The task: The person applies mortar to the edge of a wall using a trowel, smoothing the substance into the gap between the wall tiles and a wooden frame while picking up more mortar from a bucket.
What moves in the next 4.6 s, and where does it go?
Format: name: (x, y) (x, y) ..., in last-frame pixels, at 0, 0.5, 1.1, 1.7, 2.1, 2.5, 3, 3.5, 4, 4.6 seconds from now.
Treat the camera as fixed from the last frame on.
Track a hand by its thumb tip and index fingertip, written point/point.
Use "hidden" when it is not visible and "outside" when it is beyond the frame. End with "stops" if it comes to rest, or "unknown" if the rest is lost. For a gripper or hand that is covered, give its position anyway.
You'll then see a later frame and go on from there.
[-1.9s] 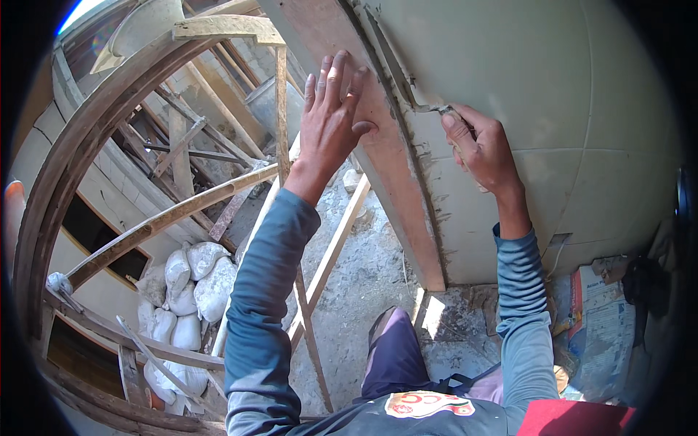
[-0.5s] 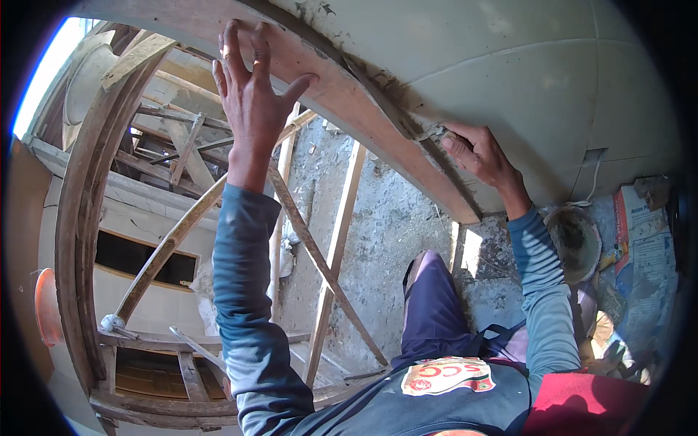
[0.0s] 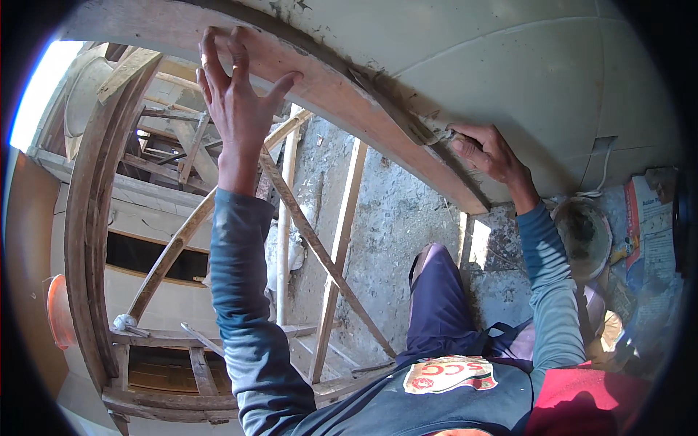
pointed metal trowel with wooden handle: (410, 129) (429, 144) (305, 36) (266, 56) (338, 125) (416, 180) (427, 176) (249, 79) (105, 38) (403, 130)
left hand: (300, 71)/(243, 25) (295, 70)/(243, 23) (256, 57)/(195, 16) (266, 81)/(207, 29) (270, 94)/(207, 34) (267, 99)/(216, 38) (264, 105)/(217, 33) (266, 108)/(230, 38) (243, 86)/(239, 43) (252, 89)/(233, 45)
right hand: (454, 141)/(448, 128) (467, 156)/(460, 146) (372, 44)/(368, 35) (329, 46)/(339, 28) (393, 152)/(400, 128) (459, 204)/(461, 228) (452, 185)/(458, 211) (270, 67)/(283, 118) unknown

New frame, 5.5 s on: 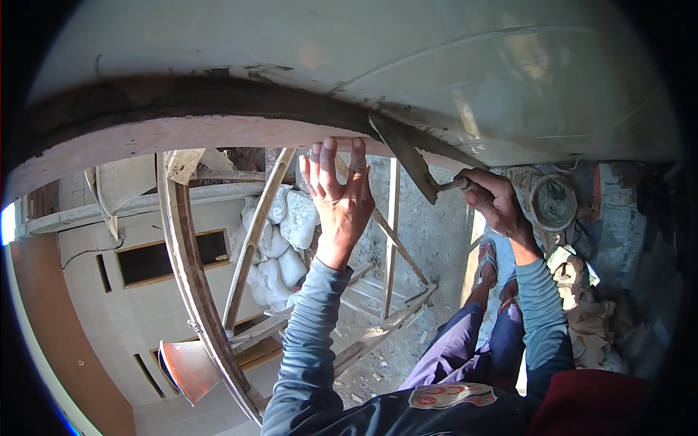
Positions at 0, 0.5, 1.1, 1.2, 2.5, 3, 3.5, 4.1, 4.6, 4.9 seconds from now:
pointed metal trowel with wooden handle: (422, 179) (476, 210) (481, 206) (484, 202) (485, 187) (283, 98) (314, 104) (299, 123) (264, 107) (223, 77)
left hand: (365, 164)/(358, 137) (356, 161)/(359, 130) (347, 149)/(322, 110) (333, 155)/(332, 110) (317, 146)/(280, 106) (275, 119)/(204, 87) (273, 127)/(197, 92) (273, 126)/(198, 91) (281, 129)/(215, 87) (285, 120)/(213, 76)
right hand: (466, 193)/(460, 178) (508, 220)/(503, 209) (508, 210)/(506, 223) (510, 201)/(511, 214) (545, 196)/(516, 200) (365, 140)/(367, 111) (404, 128)/(402, 112) (376, 136)/(371, 123) (343, 126)/(359, 127) (301, 90)/(314, 84)

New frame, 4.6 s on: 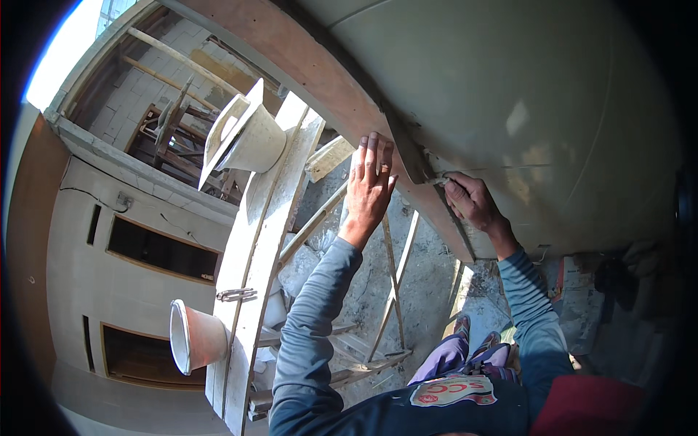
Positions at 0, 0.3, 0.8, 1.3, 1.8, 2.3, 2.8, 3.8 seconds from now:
pointed metal trowel with wooden handle: (413, 163) (417, 146) (437, 193) (423, 138) (448, 213) (455, 206) (512, 234) (449, 128)
left hand: (395, 177)/(389, 142) (398, 174)/(388, 136) (396, 168)/(392, 134) (381, 141)/(376, 102) (397, 151)/(378, 106) (410, 146)/(385, 99) (405, 138)/(403, 126) (398, 145)/(384, 93)
right hand: (449, 182)/(442, 187) (454, 167)/(442, 165) (460, 207)/(453, 212) (457, 157)/(452, 162) (468, 222)/(462, 226) (476, 218)/(472, 228) (509, 267)/(513, 256) (472, 164)/(476, 144)

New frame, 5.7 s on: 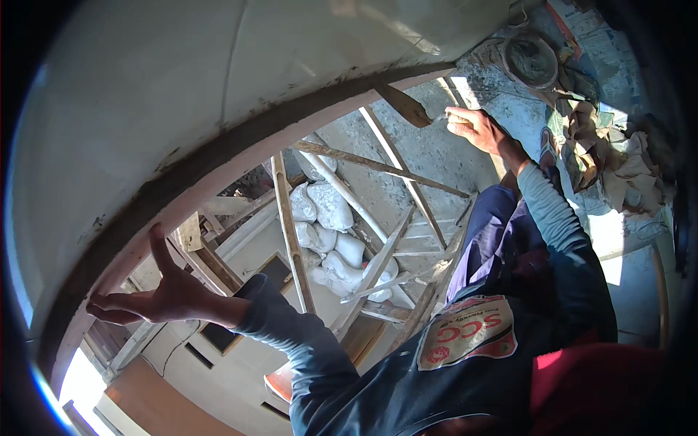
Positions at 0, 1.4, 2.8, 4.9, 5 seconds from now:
pointed metal trowel with wooden handle: (414, 113) (404, 126) (191, 176) (530, 89) (537, 90)
left hand: (152, 218)/(84, 286) (154, 221)/(82, 291) (182, 174)/(102, 229) unknown
right hand: (449, 124)/(444, 108) (439, 138)/(440, 135) (238, 187)/(230, 135) (544, 86)/(539, 88) (549, 97)/(547, 90)

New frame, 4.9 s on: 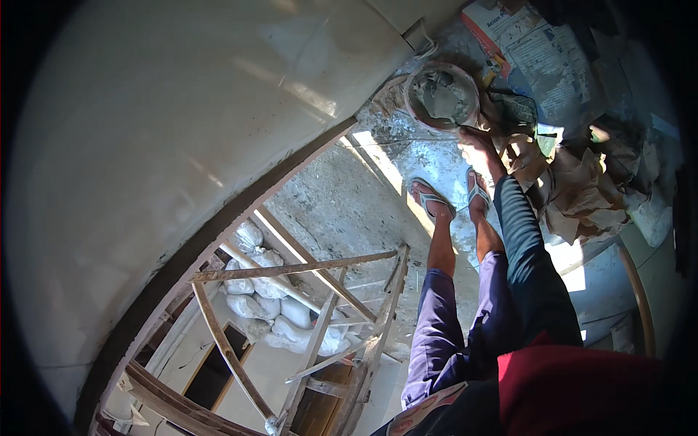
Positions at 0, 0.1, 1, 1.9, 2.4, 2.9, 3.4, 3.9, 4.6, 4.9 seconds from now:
pointed metal trowel with wooden handle: (445, 136) (452, 138) hidden (105, 390) (87, 406) hidden (87, 420) (129, 401) (108, 361) (127, 370)
right hand: (462, 129)/(457, 130) (469, 145)/(467, 133) outside/(95, 427) (134, 424)/(99, 380) (95, 433)/(75, 389) unknown

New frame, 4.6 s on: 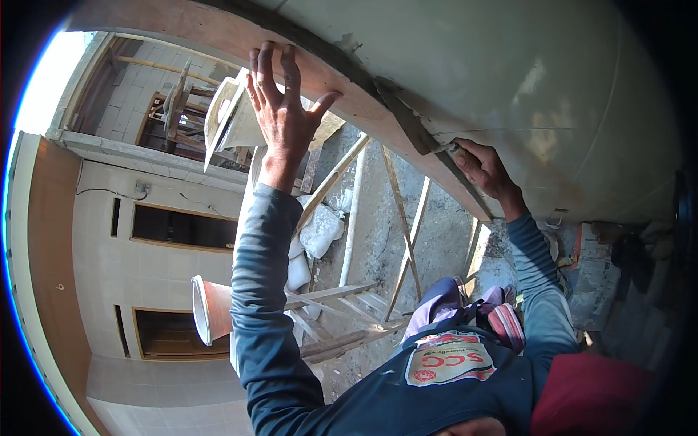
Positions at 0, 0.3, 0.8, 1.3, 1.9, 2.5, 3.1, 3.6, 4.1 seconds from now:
pointed metal trowel with wooden handle: (418, 135) (429, 154) (408, 157) (419, 156) (426, 160) (423, 177) (418, 138) (410, 126) (386, 85)
left hand: (342, 90)/(297, 42) (340, 92)/(293, 45) (340, 94)/(290, 44) (336, 92)/(287, 41) (337, 92)/(289, 41) (339, 92)/(290, 43) (351, 91)/(308, 38) (356, 90)/(315, 37) unknown
right hand: (457, 155)/(450, 141) (463, 171)/(455, 153) (448, 183)/(445, 157) (451, 184)/(451, 164) (458, 184)/(456, 166) (461, 191)/(455, 178) (454, 155)/(444, 140) (452, 137)/(439, 122) (430, 104)/(419, 98)

